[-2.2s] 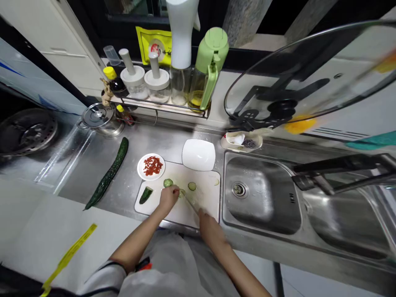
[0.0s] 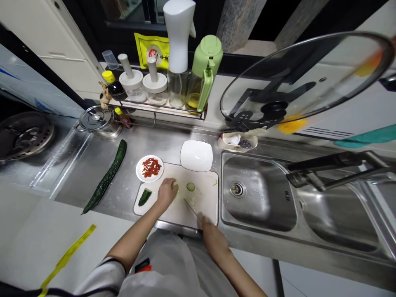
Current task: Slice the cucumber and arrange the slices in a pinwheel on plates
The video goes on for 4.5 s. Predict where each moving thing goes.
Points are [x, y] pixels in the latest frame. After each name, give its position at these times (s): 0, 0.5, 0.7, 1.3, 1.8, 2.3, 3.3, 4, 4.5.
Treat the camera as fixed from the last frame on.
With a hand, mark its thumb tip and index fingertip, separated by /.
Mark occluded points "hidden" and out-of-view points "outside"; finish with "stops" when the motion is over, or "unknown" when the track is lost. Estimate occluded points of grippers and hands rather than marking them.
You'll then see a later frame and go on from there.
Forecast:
thin cucumber slice: [191, 186] [192, 187] [192, 187] [188, 191] [185, 192] [185, 191] [177, 187] [168, 184] [167, 184]
left hand: [175, 185]/[176, 181] [189, 186]/[190, 184] [190, 186]/[190, 185] [184, 190]/[186, 191] [180, 190]/[182, 192] [180, 190]/[182, 191] [174, 187]/[175, 189] [162, 184]/[164, 182] [165, 184]/[165, 182]
right hand: [210, 228]/[203, 220] [210, 229]/[202, 222] [210, 228]/[203, 223] [210, 229]/[203, 224] [209, 221]/[202, 217] [207, 216]/[200, 212] [214, 228]/[206, 221] [211, 229]/[202, 215] unknown

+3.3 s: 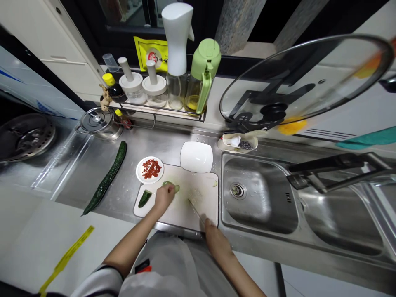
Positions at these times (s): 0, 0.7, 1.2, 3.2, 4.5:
black-handled kitchen knife: [198, 213] [199, 212] hidden [210, 222] [210, 222]
white squarish plate: [197, 157] [197, 157] [197, 157] [197, 157] [195, 186]
thin cucumber slice: [176, 188] [168, 185] stops
left hand: [173, 188]/[175, 191] [162, 186]/[164, 184] [164, 186]/[165, 183] [183, 165]/[183, 164] [178, 196]/[179, 196]

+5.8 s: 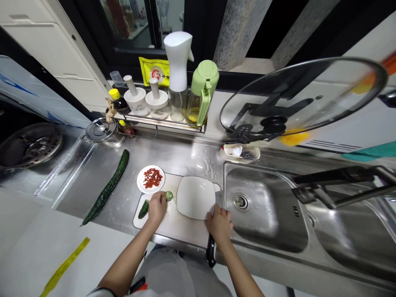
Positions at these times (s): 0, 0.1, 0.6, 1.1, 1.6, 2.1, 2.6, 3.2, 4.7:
thin cucumber slice: [169, 196] [169, 196] [169, 195] [187, 206] [191, 209] [196, 200] [198, 186] stops
left hand: [163, 197]/[166, 195] [163, 197]/[166, 195] [166, 194]/[165, 195] [187, 204]/[185, 204] [192, 204]/[192, 208] [195, 195]/[194, 194] [197, 182]/[199, 182] [197, 179]/[197, 178] [176, 191]/[179, 185]
right hand: [211, 214]/[215, 206] [211, 214]/[215, 207] [212, 211]/[215, 203] [191, 205]/[188, 204] [195, 210]/[193, 211] [200, 204]/[201, 206] [202, 192]/[200, 191] [201, 188]/[199, 188] [201, 202]/[199, 195]

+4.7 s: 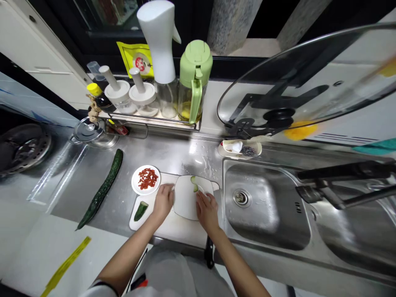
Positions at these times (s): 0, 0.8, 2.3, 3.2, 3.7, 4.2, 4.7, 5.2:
thin cucumber slice: hidden [164, 197] [182, 202] [192, 199] [194, 186] stops
left hand: [172, 192]/[175, 185] [160, 199]/[162, 195] [180, 197]/[180, 204] [190, 194]/[188, 195] [189, 188]/[189, 187] [188, 185]/[190, 182] stops
right hand: [199, 202]/[196, 195] [197, 213]/[194, 206] [187, 204]/[185, 204] [196, 201]/[195, 204] [201, 187]/[201, 187] [201, 181]/[200, 181] stops

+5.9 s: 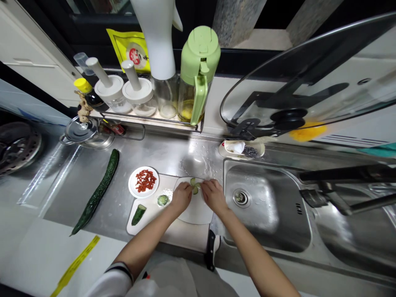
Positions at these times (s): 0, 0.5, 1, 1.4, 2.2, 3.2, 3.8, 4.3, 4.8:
thin cucumber slice: hidden hidden [163, 200] [162, 201] [163, 199] [164, 199] [170, 208] [172, 212] [185, 219]
left hand: [190, 190]/[195, 189] [189, 192]/[195, 189] [159, 202]/[163, 196] [158, 204]/[161, 197] [158, 202]/[160, 200] [159, 202]/[161, 202] [167, 208]/[166, 208] [170, 202]/[171, 215] [184, 215]/[182, 216]
right hand: [203, 188]/[199, 184] [204, 195]/[199, 187] [206, 213]/[202, 206] [199, 221]/[194, 214] [196, 224]/[192, 218] [191, 224]/[187, 219] [174, 210]/[170, 202] [175, 213]/[174, 213] [187, 219]/[186, 221]

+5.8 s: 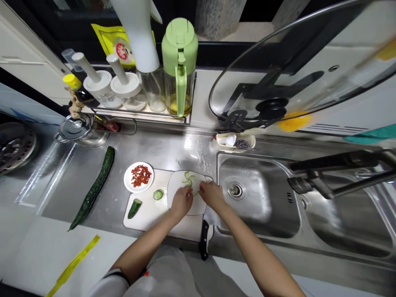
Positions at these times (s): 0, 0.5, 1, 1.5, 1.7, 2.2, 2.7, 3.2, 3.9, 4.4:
left hand: [190, 196]/[193, 192] [190, 195]/[193, 189] [196, 201]/[199, 196] [198, 202]/[200, 194] [198, 202]/[200, 195] [198, 203]/[200, 195] [197, 203]/[200, 195] [198, 203]/[200, 195] [155, 198]/[155, 196] [155, 197]/[155, 198]
right hand: [202, 191]/[200, 190] [205, 190]/[206, 191] [203, 203]/[201, 193] [206, 204]/[203, 193] [206, 204]/[203, 193] [210, 205]/[208, 195] [204, 204]/[201, 193] [204, 205]/[201, 194] [196, 212]/[195, 204] [194, 215]/[192, 208]

